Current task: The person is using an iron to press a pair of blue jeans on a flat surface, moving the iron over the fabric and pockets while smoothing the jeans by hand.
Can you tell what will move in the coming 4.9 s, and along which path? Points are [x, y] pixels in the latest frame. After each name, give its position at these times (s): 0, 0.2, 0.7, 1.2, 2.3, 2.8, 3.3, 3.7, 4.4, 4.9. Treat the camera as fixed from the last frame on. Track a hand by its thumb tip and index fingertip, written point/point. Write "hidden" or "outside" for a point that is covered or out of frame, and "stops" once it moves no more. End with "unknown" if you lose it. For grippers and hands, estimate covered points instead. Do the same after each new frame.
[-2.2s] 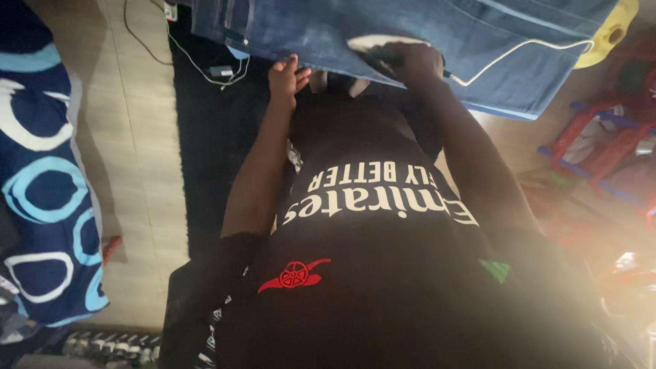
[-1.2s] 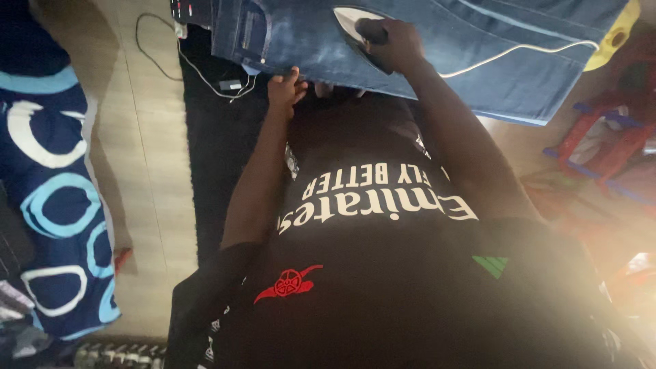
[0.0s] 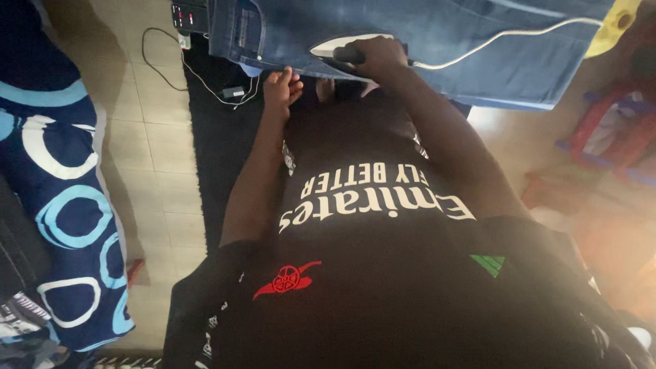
white and black clothes iron: [359, 54] [362, 56] [378, 69] [380, 73] [395, 79] [397, 83] [385, 75] [362, 55] [394, 35] [408, 32]
left hand: [287, 70]/[289, 76] [291, 71]/[292, 77] [288, 64]/[287, 70] [298, 69]/[298, 78] [301, 75]/[304, 85] [317, 71]/[318, 76] [312, 77]/[288, 31] [308, 78]/[287, 33] [304, 75]/[287, 33] [300, 77]/[286, 35]
right hand: [348, 69]/[347, 51] [355, 70]/[351, 52] [368, 71]/[372, 62] [378, 76]/[377, 63] [391, 87]/[396, 73] [394, 92]/[401, 74] [381, 87]/[385, 62] [360, 64]/[365, 39] [393, 44]/[399, 21] [410, 33]/[418, 16]

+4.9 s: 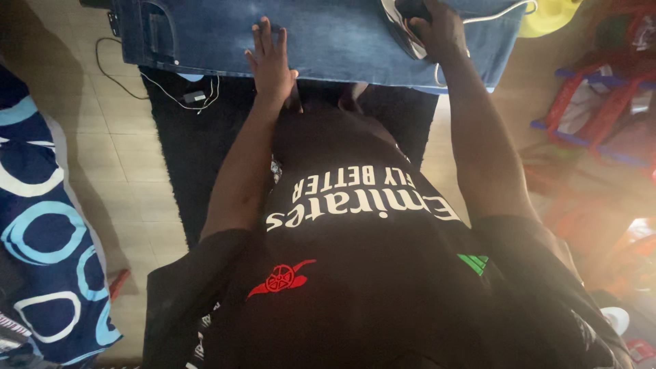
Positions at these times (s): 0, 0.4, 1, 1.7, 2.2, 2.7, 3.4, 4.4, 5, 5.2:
white and black clothes iron: [412, 18] [422, 15] [429, 26] [439, 36] [432, 27] [416, 27] [391, 28] [412, 45] [416, 38] [413, 38]
right hand: [414, 20]/[422, 1] [421, 17]/outside [429, 34]/[438, 7] [437, 38]/[449, 15] [437, 27]/[448, 19] unknown

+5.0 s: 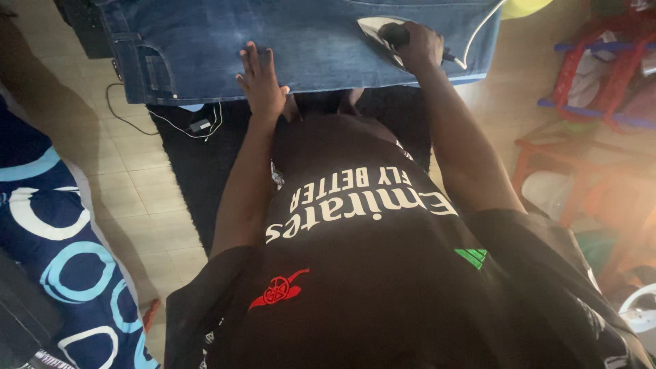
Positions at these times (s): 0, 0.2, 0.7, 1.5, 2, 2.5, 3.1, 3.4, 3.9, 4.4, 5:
white and black clothes iron: [396, 39] [393, 39] [392, 51] [396, 67] [399, 73] [397, 73] [398, 60] [391, 51] [383, 34] [403, 35] [405, 45]
left hand: [289, 88]/[268, 49] [289, 89]/[268, 50] [288, 91]/[266, 52] [287, 89]/[265, 50] [288, 87]/[266, 48] [324, 80]/[321, 42] [322, 79]/[325, 41] [319, 76]/[325, 41] [315, 75]/[321, 43] [318, 84]/[321, 46] [318, 84]/[322, 45]
right hand: [397, 44]/[400, 33] [395, 42]/[393, 30] [394, 59]/[388, 48] [400, 70]/[392, 62] [405, 76]/[392, 69] [400, 75]/[392, 67] [397, 66]/[396, 53] [391, 63]/[391, 40] [380, 43]/[388, 20] [397, 39]/[409, 24] [397, 50]/[409, 37]

